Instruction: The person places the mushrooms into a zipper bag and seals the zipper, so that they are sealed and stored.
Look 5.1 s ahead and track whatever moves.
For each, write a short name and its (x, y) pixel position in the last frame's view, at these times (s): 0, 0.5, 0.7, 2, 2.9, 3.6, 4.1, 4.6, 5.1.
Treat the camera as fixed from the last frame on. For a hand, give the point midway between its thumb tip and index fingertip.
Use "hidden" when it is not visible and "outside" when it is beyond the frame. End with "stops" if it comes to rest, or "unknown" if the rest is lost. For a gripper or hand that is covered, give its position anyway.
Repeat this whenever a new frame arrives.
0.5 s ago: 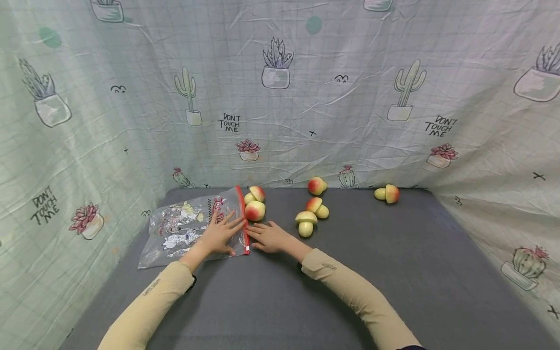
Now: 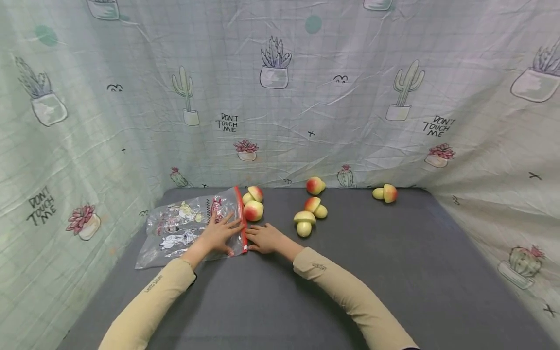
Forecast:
left hand: (237, 241) (236, 242) (236, 243) (231, 250) (227, 253) (235, 252) stops

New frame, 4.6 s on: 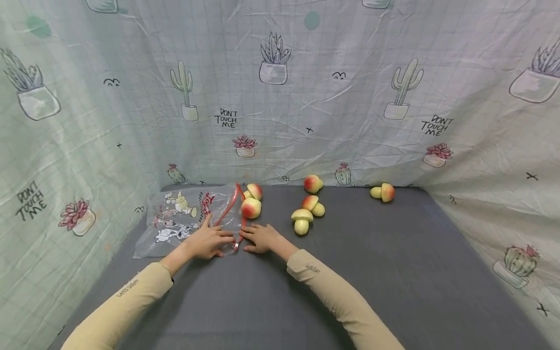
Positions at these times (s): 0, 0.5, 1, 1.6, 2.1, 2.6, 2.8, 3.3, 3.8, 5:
right hand: (239, 242) (239, 244) (247, 243) (258, 234) (280, 226) (315, 213) (327, 208) (355, 201) (370, 196) (381, 191)

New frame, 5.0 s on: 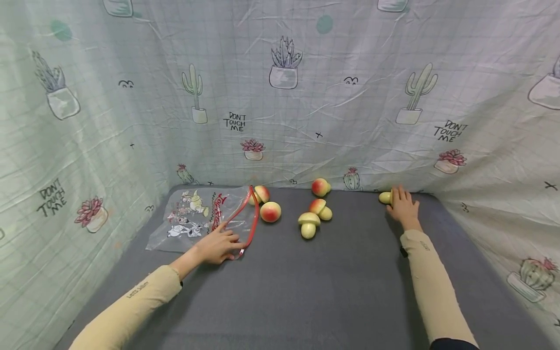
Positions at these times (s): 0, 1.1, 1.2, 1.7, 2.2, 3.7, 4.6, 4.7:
yellow toy mushroom with red cap: (390, 197) (388, 206) (388, 207) (388, 211) (385, 212) (356, 224) (326, 228) (323, 229)
right hand: (390, 196) (386, 206) (385, 207) (385, 212) (382, 213) (351, 224) (319, 228) (316, 230)

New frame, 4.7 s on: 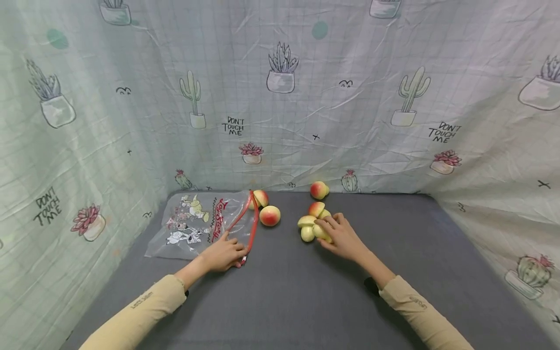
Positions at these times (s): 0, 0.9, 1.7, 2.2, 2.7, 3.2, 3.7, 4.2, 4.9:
yellow toy mushroom with red cap: (322, 229) (297, 236) (273, 229) (265, 226) (259, 227) (255, 227) (252, 225) stops
right hand: (315, 231) (291, 236) (270, 231) (264, 229) (258, 230) (257, 228) (255, 226) (254, 223) (257, 226)

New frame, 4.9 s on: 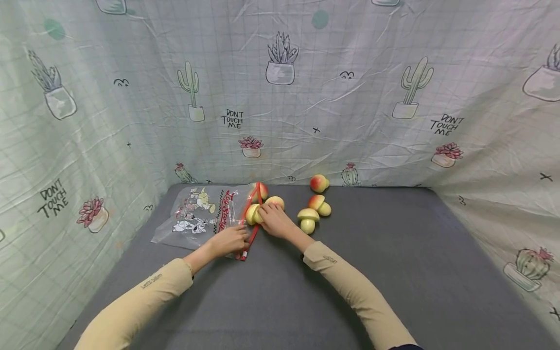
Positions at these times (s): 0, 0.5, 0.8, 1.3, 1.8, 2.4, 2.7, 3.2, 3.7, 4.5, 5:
yellow toy mushroom with red cap: (254, 214) (254, 216) (255, 216) (253, 216) (253, 215) (248, 212) (245, 210) (243, 207) (239, 207) stops
right hand: (257, 219) (259, 222) (260, 223) (259, 225) (259, 229) (252, 228) (250, 225) (245, 223) (243, 221) (244, 220) (248, 218)

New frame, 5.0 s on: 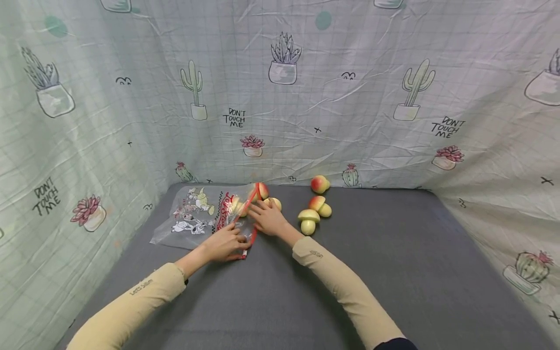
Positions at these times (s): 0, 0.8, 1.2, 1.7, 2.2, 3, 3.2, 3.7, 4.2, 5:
yellow toy mushroom with red cap: (273, 206) (273, 206) (273, 206) (273, 206) (273, 206) (271, 207) (271, 208) (269, 209) (270, 214) (274, 218)
right hand: (248, 219) (258, 219) (269, 217) (276, 211) (278, 208) (272, 208) (270, 209) (267, 212) (267, 214) (274, 217)

